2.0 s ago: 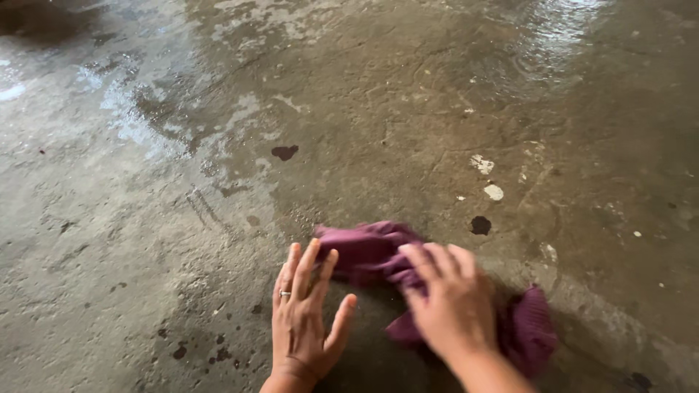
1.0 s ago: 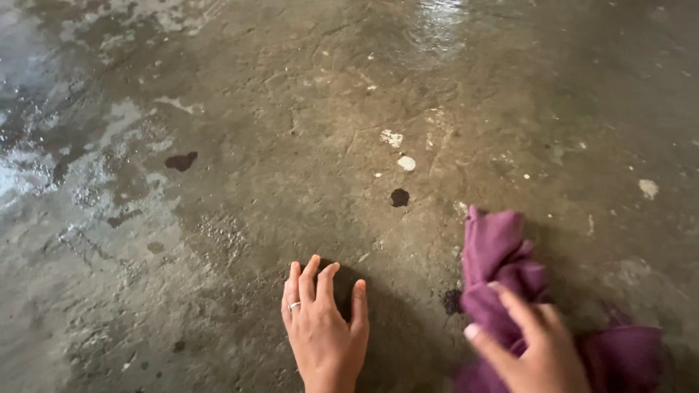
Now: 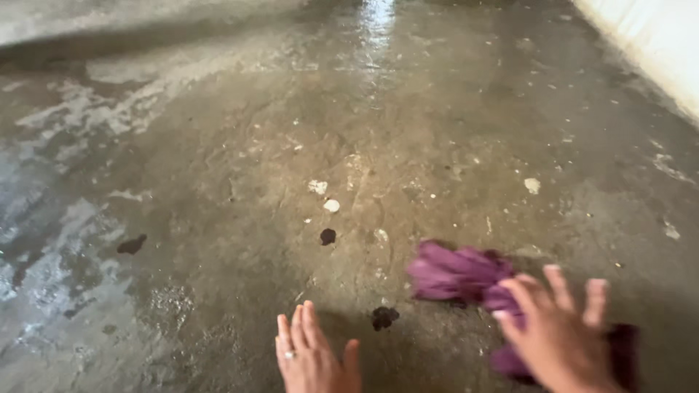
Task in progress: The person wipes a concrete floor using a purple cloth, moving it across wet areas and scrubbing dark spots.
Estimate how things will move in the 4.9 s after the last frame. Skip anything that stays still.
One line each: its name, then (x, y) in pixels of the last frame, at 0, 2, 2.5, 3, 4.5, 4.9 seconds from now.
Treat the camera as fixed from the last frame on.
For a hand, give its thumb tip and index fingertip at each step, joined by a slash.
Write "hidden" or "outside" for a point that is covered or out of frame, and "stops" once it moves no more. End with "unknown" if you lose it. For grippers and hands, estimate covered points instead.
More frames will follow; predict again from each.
purple cloth: (502, 297) hidden outside outside outside (606, 334)
left hand: (351, 336)/(304, 296) (533, 324)/(511, 256) (537, 339)/(528, 291) (558, 370)/(561, 309) (544, 377)/(552, 312) (540, 365)/(520, 309)

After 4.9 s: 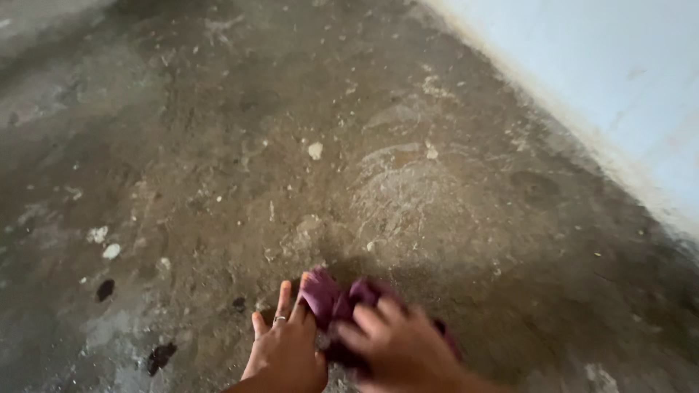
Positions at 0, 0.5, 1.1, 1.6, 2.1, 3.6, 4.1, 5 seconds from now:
purple cloth: (366, 308) (439, 157) outside (377, 244) outside outside (653, 285) outside
left hand: (316, 356)/(310, 298) (325, 342)/(316, 268) outside outside outside outside/(435, 343) outside/(425, 356) outside/(454, 331)
right hand: (356, 362)/(336, 326) (421, 155)/(429, 118) outside (361, 256)/(349, 222) outside outside (636, 284)/(647, 236) outside

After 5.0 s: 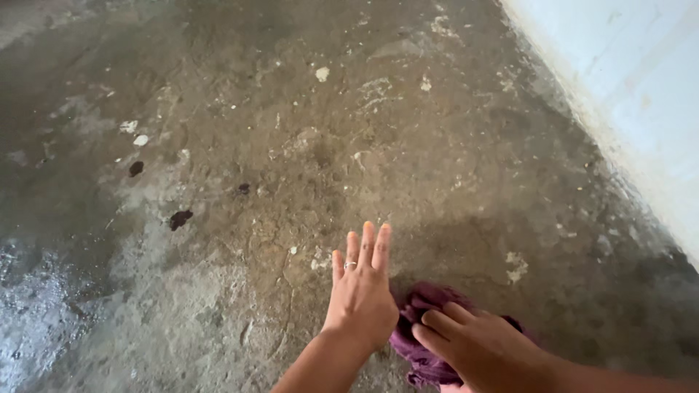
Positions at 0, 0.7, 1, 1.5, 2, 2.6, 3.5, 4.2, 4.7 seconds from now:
purple cloth: (437, 327) (503, 255) (324, 280) (227, 281) (300, 234) (143, 338) (75, 329) (89, 159) outside
left hand: (380, 289)/(379, 226) (173, 316)/(154, 240) (88, 379)/(76, 311) (25, 353)/outside outside outside outside outside (22, 315)/outside
right hand: (438, 376)/(416, 326) (485, 249)/(508, 213) (333, 317)/(317, 269) (227, 294)/(195, 265) (279, 224)/(292, 190) (170, 340)/(124, 381) (92, 363)/(26, 378) (84, 168)/(68, 155) outside

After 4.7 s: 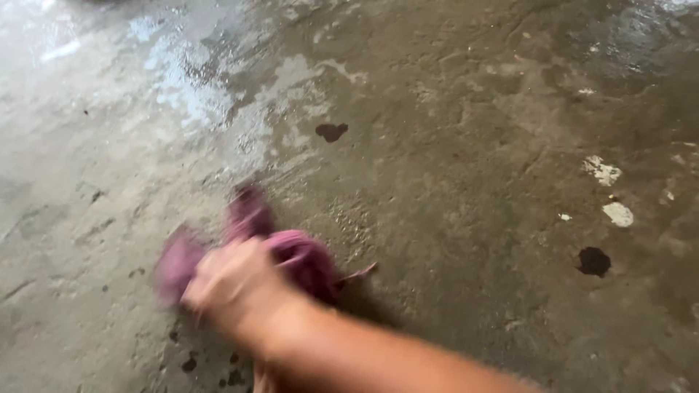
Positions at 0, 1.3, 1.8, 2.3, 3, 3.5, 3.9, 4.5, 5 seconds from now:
purple cloth: (257, 257) outside outside outside outside outside outside outside outside
left hand: (353, 343)/(317, 295) (389, 339)/(347, 297) outside/(448, 375) outside/(447, 371) outside/(452, 371) outside/(460, 380) outside/(458, 377) outside/(461, 381) outside/(457, 377)
right hand: (215, 278)/(217, 287) outside outside/(587, 371) outside outside/(572, 386) outside outside outside/(602, 345) outside

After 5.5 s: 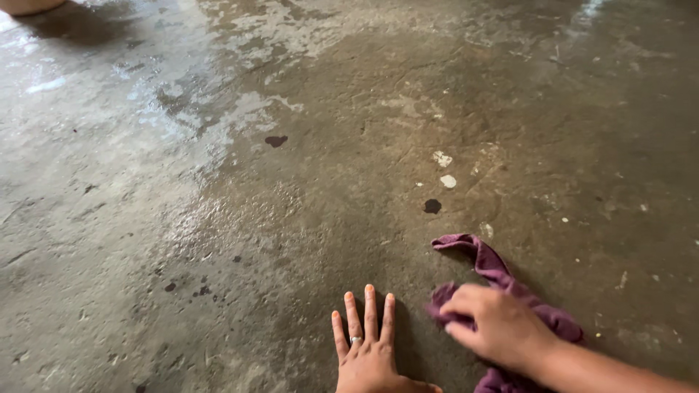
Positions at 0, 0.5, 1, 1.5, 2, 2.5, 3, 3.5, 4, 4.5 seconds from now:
purple cloth: (508, 308) (508, 307) (499, 316) (488, 292) (494, 286) (500, 290) (511, 289) (458, 232) (492, 236) (503, 227)
left hand: (437, 392)/(382, 293) (437, 392)/(382, 292) (432, 386)/(377, 288) (384, 332)/(382, 297) (382, 329)/(380, 295) (380, 331)/(382, 298) (383, 285)/(360, 246) (384, 299)/(350, 240) (369, 291)/(351, 240) (378, 289)/(362, 218)
right hand: (449, 326)/(445, 308) (452, 319)/(450, 304) (452, 292)/(454, 275) (457, 309)/(460, 300) (443, 326)/(439, 315) (463, 306)/(460, 294) (442, 340)/(442, 338) (419, 178)/(416, 177) (470, 203)/(457, 197) (459, 254)/(440, 257)

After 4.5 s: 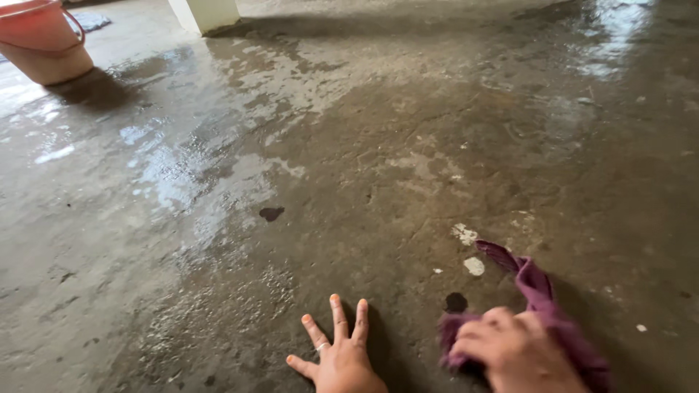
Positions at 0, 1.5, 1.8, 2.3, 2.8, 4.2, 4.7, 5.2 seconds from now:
purple cloth: (535, 317) (487, 276) (432, 243) (379, 242) (319, 207) (302, 216) (303, 215) (296, 218)
left hand: outside/(362, 298) (321, 327)/(290, 250) (294, 304)/(285, 234) (271, 267)/(267, 235) (212, 238)/(168, 228) (222, 247)/(186, 228) stops
right hand: (480, 350)/(455, 352) (450, 257)/(441, 235) (359, 199)/(354, 182) (296, 233)/(277, 218) (235, 195)/(227, 188) (227, 213)/(226, 205) (224, 206)/(225, 201) (228, 225)/(230, 219)

